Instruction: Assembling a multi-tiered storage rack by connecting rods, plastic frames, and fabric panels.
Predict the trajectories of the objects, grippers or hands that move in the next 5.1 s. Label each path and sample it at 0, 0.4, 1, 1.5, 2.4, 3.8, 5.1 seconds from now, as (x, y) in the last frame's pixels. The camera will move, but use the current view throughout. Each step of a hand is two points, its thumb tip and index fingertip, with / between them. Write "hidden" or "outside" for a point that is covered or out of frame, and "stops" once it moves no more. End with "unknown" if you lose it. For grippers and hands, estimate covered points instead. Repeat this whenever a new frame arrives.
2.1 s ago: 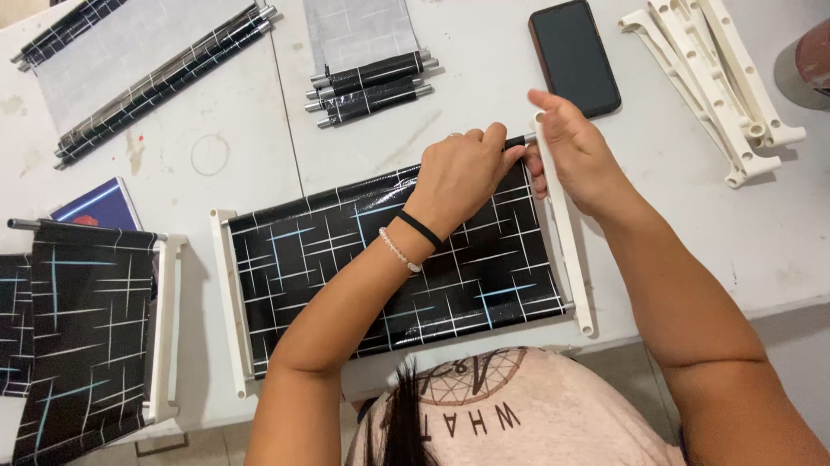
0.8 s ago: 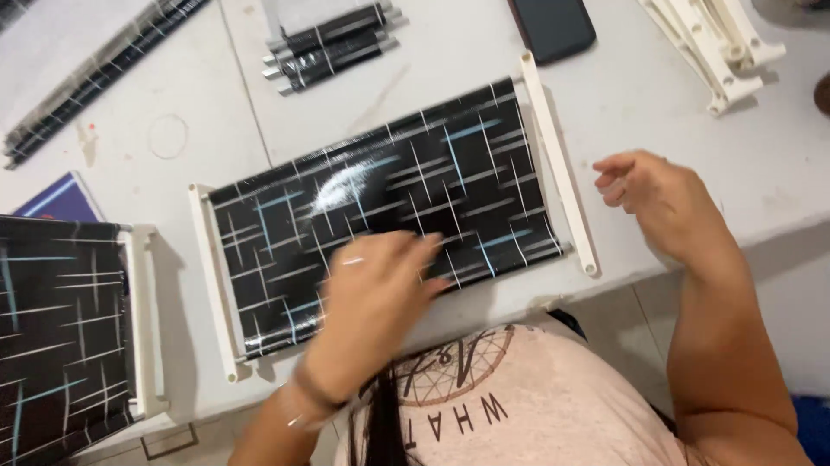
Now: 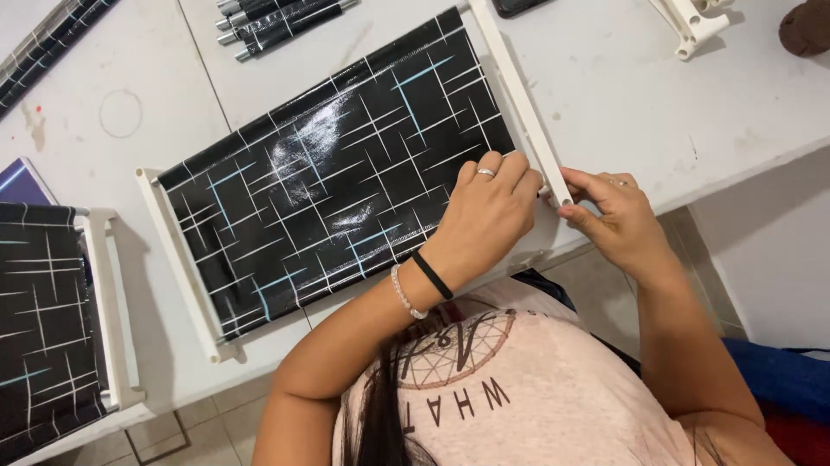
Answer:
black patterned fabric shelf with white end frames: (353, 181) (352, 180) (353, 177) (355, 182) (354, 157) (342, 161) (335, 161)
left hand: (521, 184)/(525, 189) (529, 188)/(530, 193) (543, 188)/(536, 189) (544, 183)/(534, 191) (254, 265)/(198, 254) (209, 309)/(189, 300) (212, 311)/(186, 302)
right hand: (556, 210)/(556, 171) (555, 211)/(553, 171) (567, 203)/(557, 170) (568, 196)/(555, 164) (559, 143)/(554, 135) (565, 130)/(536, 147) (560, 111)/(534, 151)

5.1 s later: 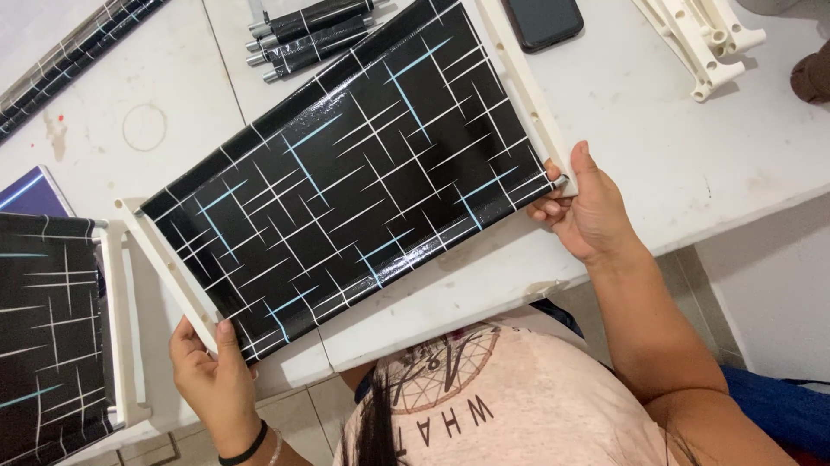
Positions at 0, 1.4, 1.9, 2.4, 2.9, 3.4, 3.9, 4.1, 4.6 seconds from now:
black patterned fabric shelf with white end frames: (355, 179) (352, 178) (342, 183) (333, 184) (327, 182) (399, 214) (391, 292) (391, 302) (392, 299)
left hand: (224, 324)/(198, 313) (220, 326)/(188, 317) (208, 331)/(172, 324) (198, 340)/(159, 335) (182, 334)/(151, 324) (204, 330)/(190, 310) (6, 377)/(97, 323) outside/(88, 327) (7, 372)/(95, 323)
right hand: (581, 140)/(553, 176) (562, 140)/(551, 173) (563, 139)/(543, 175) (571, 142)/(548, 178) (563, 145)/(541, 176) (708, 59)/outside (809, 35)/(654, 22) (798, 31)/(648, 52) (705, 54)/(629, 78)

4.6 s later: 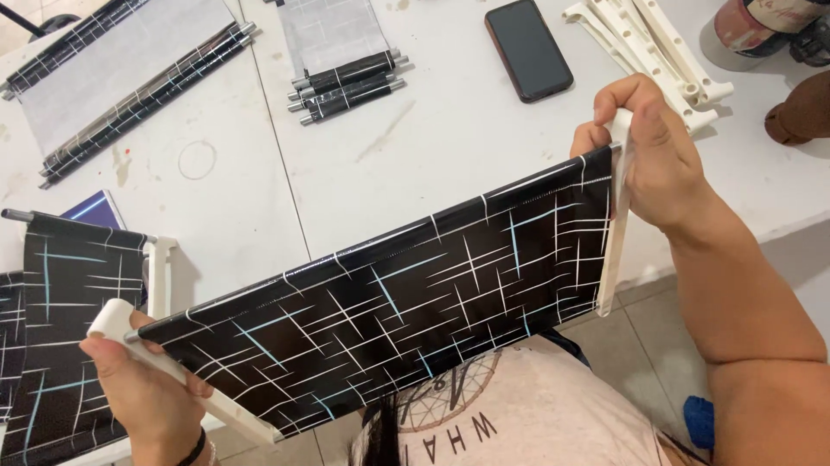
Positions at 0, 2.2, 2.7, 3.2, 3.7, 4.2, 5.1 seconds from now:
black patterned fabric shelf with white end frames: (405, 298) (346, 121) (343, 149) (386, 165) (322, 106) (288, 131) (291, 186)
left hand: (81, 348)/(146, 321) (150, 243)/(193, 234) (66, 203)/(142, 188) (108, 190)/(175, 203) (46, 178)/(129, 184) (76, 194)/(77, 181) (108, 191)/(112, 154)

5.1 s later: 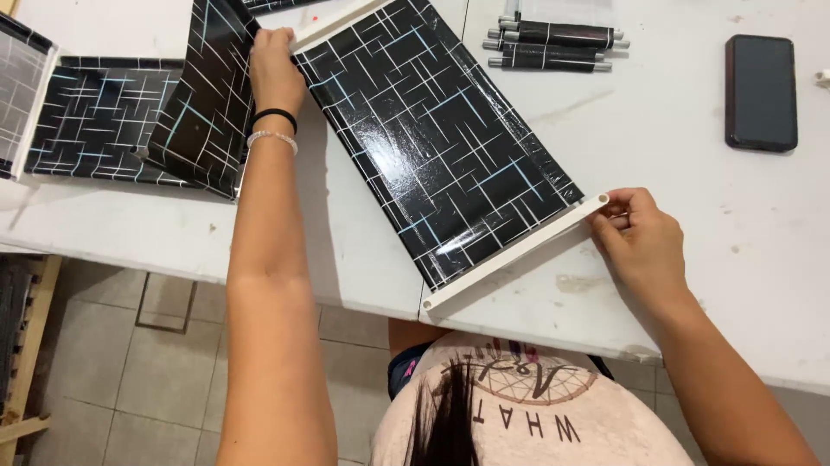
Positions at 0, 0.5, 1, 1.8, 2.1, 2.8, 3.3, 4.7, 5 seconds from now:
black patterned fabric shelf with white end frames: (434, 142) (428, 151) (421, 155) (421, 155) (421, 155) (421, 155) (424, 152) (494, 208) (494, 208)
small fabric side panel with two rods: (560, 17) (560, 17) (555, 1) (557, 64) (520, 102) (501, 107) (503, 122) (411, 178) (385, 162)
left hand: (273, 67)/(292, 35) (308, 78)/(304, 58) (392, 234)/(366, 203) (469, 180)/(457, 147) (461, 146)/(450, 136) (453, 150)/(408, 116) (358, 192)/(325, 166) (468, 267)/(418, 221) (377, 227)/(364, 214)
right hand: (597, 216)/(604, 202) (608, 211)/(606, 193) (585, 59)/(588, 36) (528, 132)/(538, 121) (495, 175)/(497, 161) (568, 71)/(573, 50) (587, 65)/(584, 50) (431, 115)/(433, 98) (424, 104)/(421, 88)

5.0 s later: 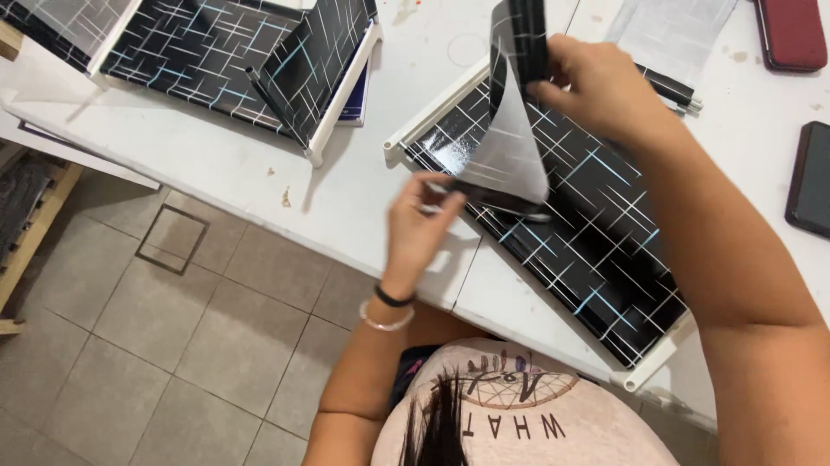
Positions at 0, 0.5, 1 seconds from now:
small fabric side panel with two rods: (510, 129) (450, 27) (436, 21)
left hand: (461, 197)/(453, 182) (362, 37)/outside (358, 36)/outside
right hand: (538, 92)/(539, 77) (528, 16)/outside (518, 21)/outside

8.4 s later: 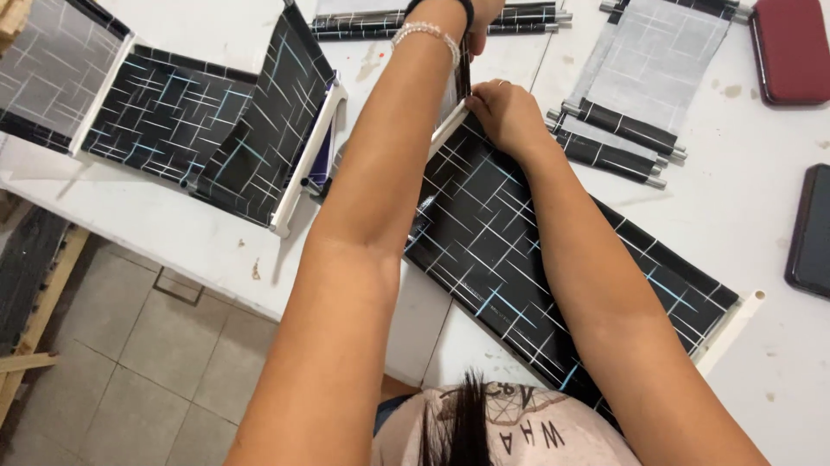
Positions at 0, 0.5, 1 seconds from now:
small fabric side panel with two rods: (447, 93) (383, 154) (375, 179)
left hand: (416, 2)/(395, 27) outside/(243, 39) (305, 224)/(298, 183)
right hand: (470, 99)/(478, 108) (483, 80)/(477, 85) (458, 22)/(453, 49)

